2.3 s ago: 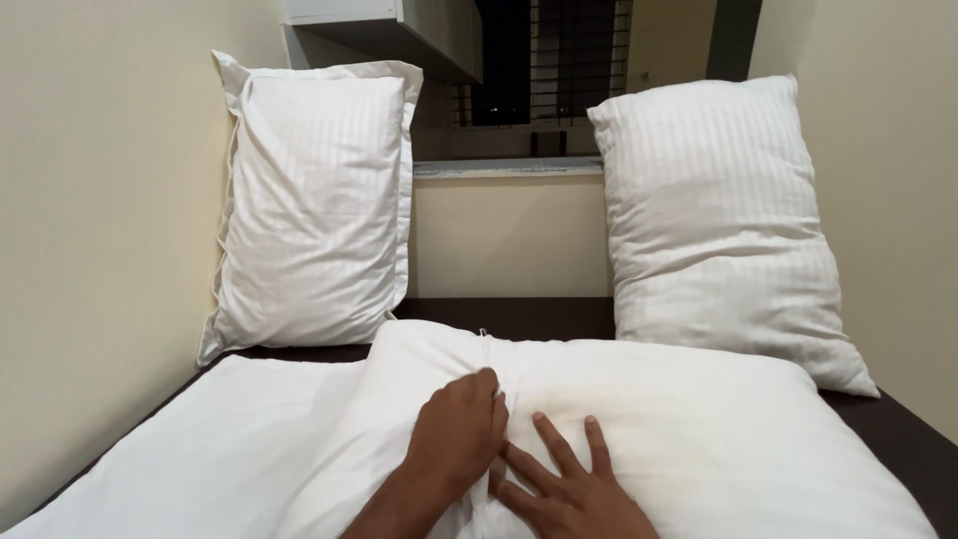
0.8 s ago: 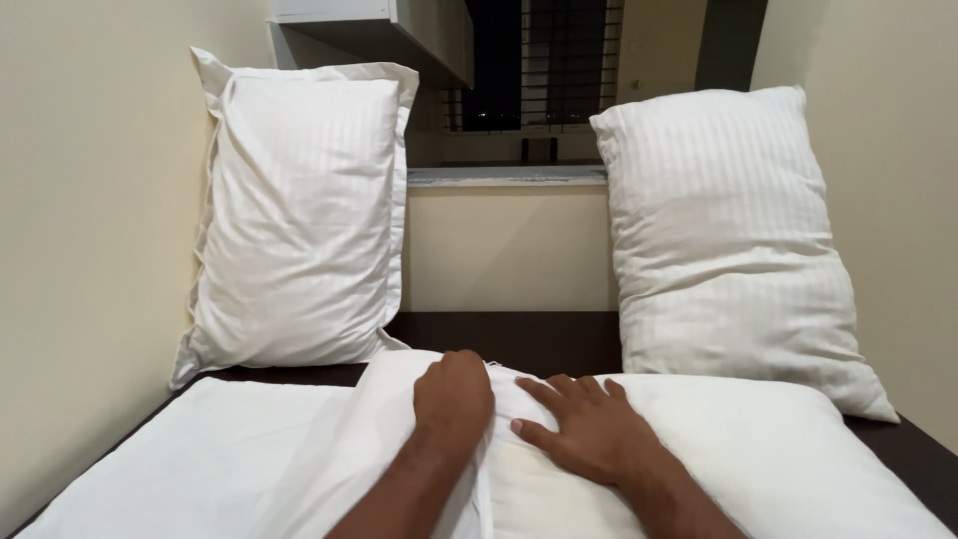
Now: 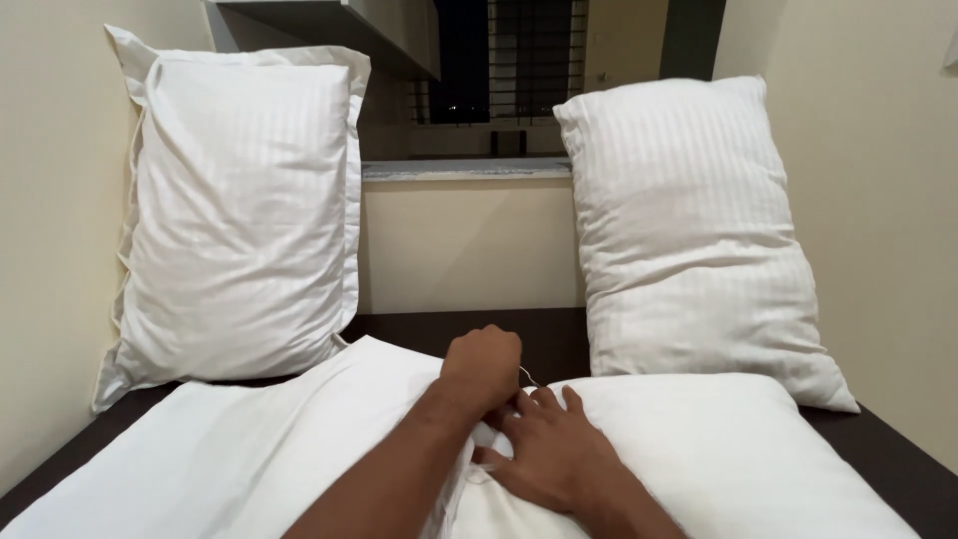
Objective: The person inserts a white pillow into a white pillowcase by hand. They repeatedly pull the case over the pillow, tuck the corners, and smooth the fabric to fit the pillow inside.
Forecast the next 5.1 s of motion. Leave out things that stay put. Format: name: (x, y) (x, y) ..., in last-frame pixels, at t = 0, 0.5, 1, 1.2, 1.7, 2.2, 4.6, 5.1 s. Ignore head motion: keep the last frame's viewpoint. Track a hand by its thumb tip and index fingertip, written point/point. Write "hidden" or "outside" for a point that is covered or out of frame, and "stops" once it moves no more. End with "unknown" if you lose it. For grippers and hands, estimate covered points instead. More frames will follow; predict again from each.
bare white pillow with a yellowish stain: (636, 472) (643, 487) (641, 501) (653, 508) (646, 531) (650, 526) outside (617, 535)
plain white pillowcase: (292, 457) (285, 469) (263, 501) (264, 507) (254, 538) (247, 537) hidden hidden
left hand: (504, 375)/(500, 370) (514, 392)/(506, 375) (516, 402)/(507, 402) (522, 406)/(506, 401) (445, 480)/(429, 457) (468, 522)/(448, 485) unknown
right hand: (477, 455)/(491, 413) (480, 457)/(503, 424) (483, 456)/(497, 427) (486, 455)/(498, 416) (490, 489)/(497, 447) (476, 530)/(479, 453) (459, 516)/(483, 453) (485, 518)/(488, 461)

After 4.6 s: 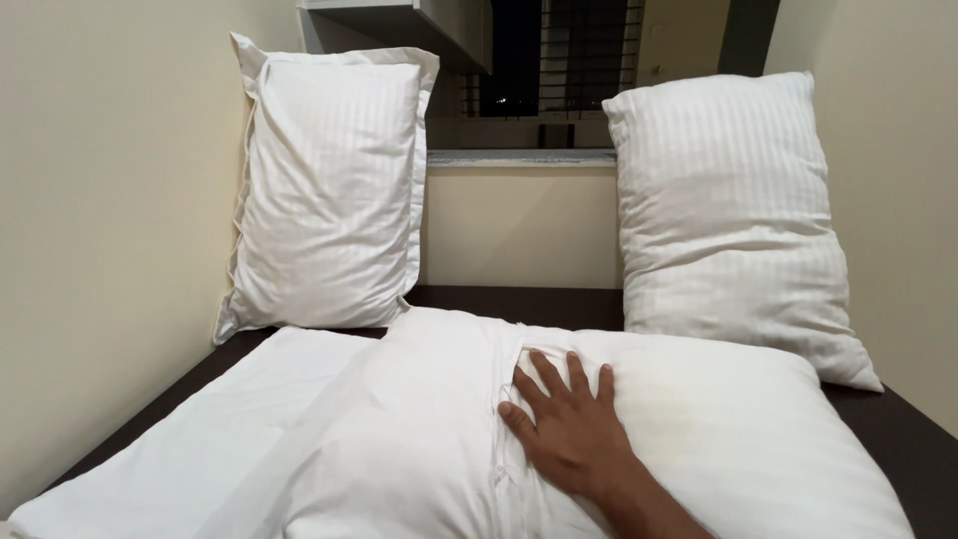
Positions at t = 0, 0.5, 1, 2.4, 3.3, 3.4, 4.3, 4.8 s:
bare white pillow with a yellowish stain: (621, 442) (629, 435) (624, 440) (633, 440) (626, 426) (628, 423) (641, 394) (646, 397)
plain white pillowcase: hidden hidden (342, 423) (337, 418) (343, 397) (342, 391) (355, 371) (356, 376)
right hand: (504, 408)/(522, 372) (523, 413)/(526, 378) (532, 465)/(527, 379) (534, 487)/(542, 400) (536, 340)/(534, 345) (523, 367)/(516, 354) (528, 380)/(533, 378) (527, 376)/(534, 373)

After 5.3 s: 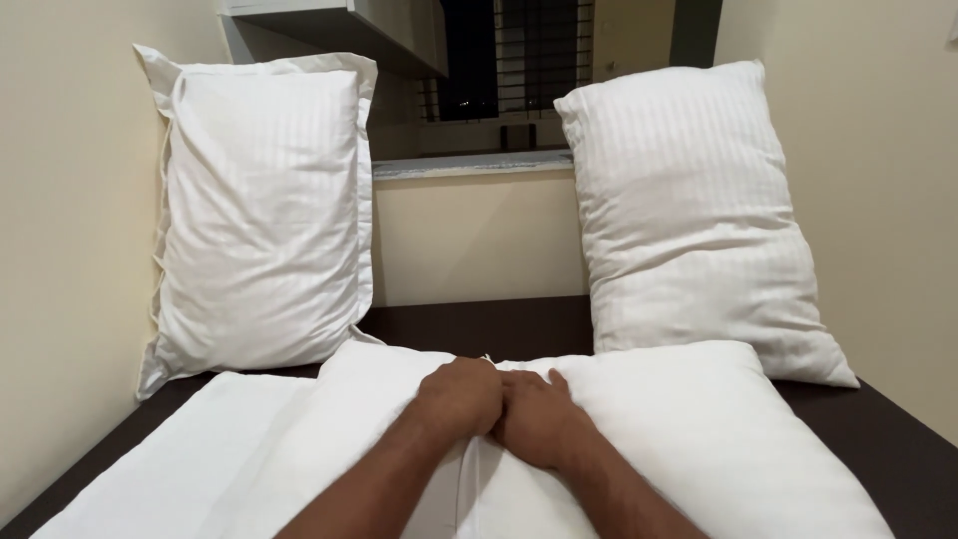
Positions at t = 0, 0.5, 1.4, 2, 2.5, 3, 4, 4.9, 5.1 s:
bare white pillow with a yellowish stain: (617, 452) (621, 467) (612, 488) (598, 501) (602, 501) (602, 491) (598, 472) (585, 455) (580, 448)
plain white pillowcase: (284, 452) (280, 468) (278, 491) (270, 502) (269, 505) (267, 508) (298, 473) (331, 448) (341, 441)
left hand: (483, 409)/(480, 403) (467, 477)/(462, 475) outside outside unknown
right hand: (482, 424)/(481, 407) (482, 403)/(481, 390) (495, 405)/(503, 390) (484, 492)/(494, 407) (485, 475)/(500, 404) (486, 474)/(499, 404) (615, 369)/(626, 364) (660, 375)/(642, 363) (651, 368)/(640, 363)

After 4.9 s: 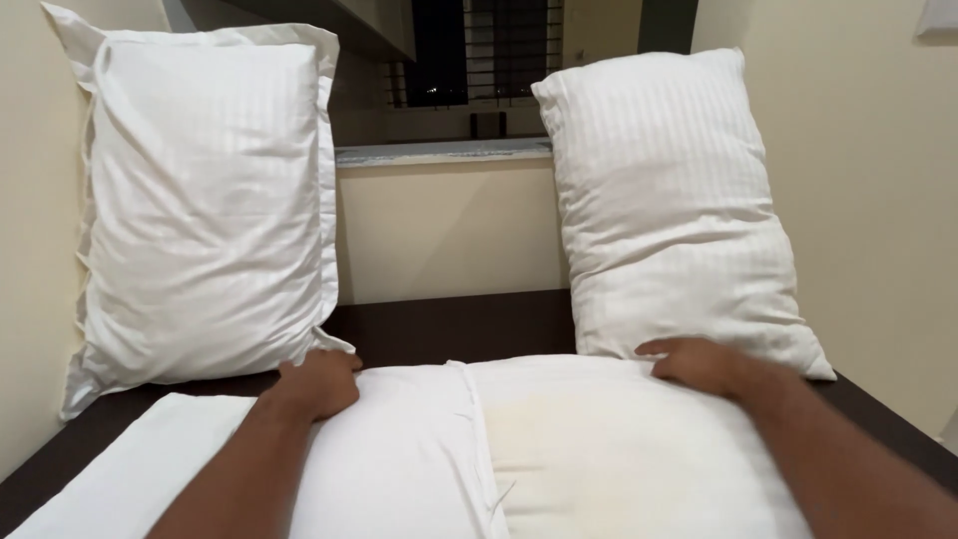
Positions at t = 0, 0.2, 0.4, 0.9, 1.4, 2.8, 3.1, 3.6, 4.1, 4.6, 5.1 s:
bare white pillow with a yellowish stain: (584, 464) (579, 457) (578, 454) (581, 460) (592, 453) (605, 492) outside (540, 469) (541, 435) (538, 436) (533, 445)
plain white pillowcase: (307, 464) (319, 456) (323, 454) (313, 463) (339, 458) (313, 512) (305, 534) (319, 490) (329, 464) (323, 465) (310, 484)
left hand: (339, 385)/(358, 365) (351, 386)/(359, 375) (351, 389)/(353, 392) (346, 366)/(333, 346) (276, 294)/(275, 280) outside outside (143, 518)/(122, 496) (148, 430)/(124, 415) (286, 378)/(270, 359) (49, 426)/(64, 415)
right hand: (662, 378)/(641, 364) (652, 370)/(639, 364) (656, 362)/(653, 372) (672, 364)/(677, 333) (732, 308)/(746, 279) unknown

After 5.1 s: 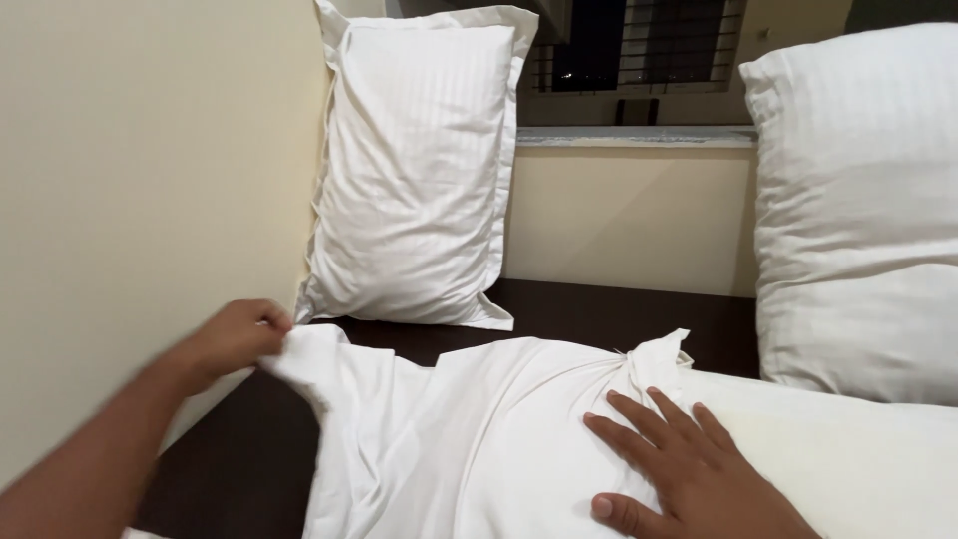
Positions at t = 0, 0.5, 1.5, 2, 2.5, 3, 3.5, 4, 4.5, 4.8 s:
bare white pillow with a yellowish stain: (763, 472) (747, 469) (730, 452) (725, 457) (764, 497) outside outside outside outside outside
plain white pillowcase: (472, 446) (425, 455) (428, 434) (401, 432) (396, 442) (380, 509) (365, 501) (355, 517) (363, 492) (370, 496)
left hand: (283, 346)/(291, 339) (112, 435)/(115, 430) (294, 349)/(289, 332) (281, 406)/(255, 388) (313, 431)/(292, 403) (543, 527)/(527, 453) (507, 495)/(500, 427) outside outside outside
right hand: (606, 502)/(597, 417) (602, 499)/(594, 415) (594, 504)/(592, 418) (592, 500)/(584, 414) (590, 500)/(584, 420) (665, 486)/(654, 447) outside/(698, 453) (658, 491)/(687, 431) outside outside/(634, 537)

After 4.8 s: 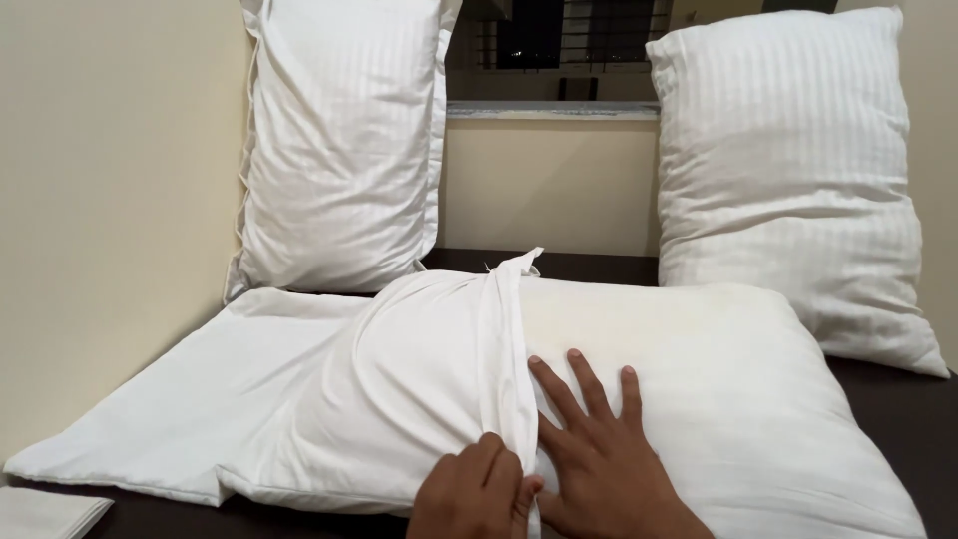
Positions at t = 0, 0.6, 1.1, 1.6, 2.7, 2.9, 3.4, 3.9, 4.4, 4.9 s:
left hand: (528, 475)/(499, 465) (506, 485)/(496, 492) (513, 451)/(493, 438) (499, 405)/(473, 391) (543, 407)/(529, 392) (518, 461)/(484, 448) unknown
right hand: (526, 491)/(522, 409) (537, 463)/(542, 416) (545, 461)/(539, 434) (549, 463)/(527, 402) (538, 433)/(544, 364) (533, 427)/(550, 359) (538, 419)/(549, 349) (549, 426)/(550, 350) (560, 434)/(562, 349) (557, 429)/(568, 349)

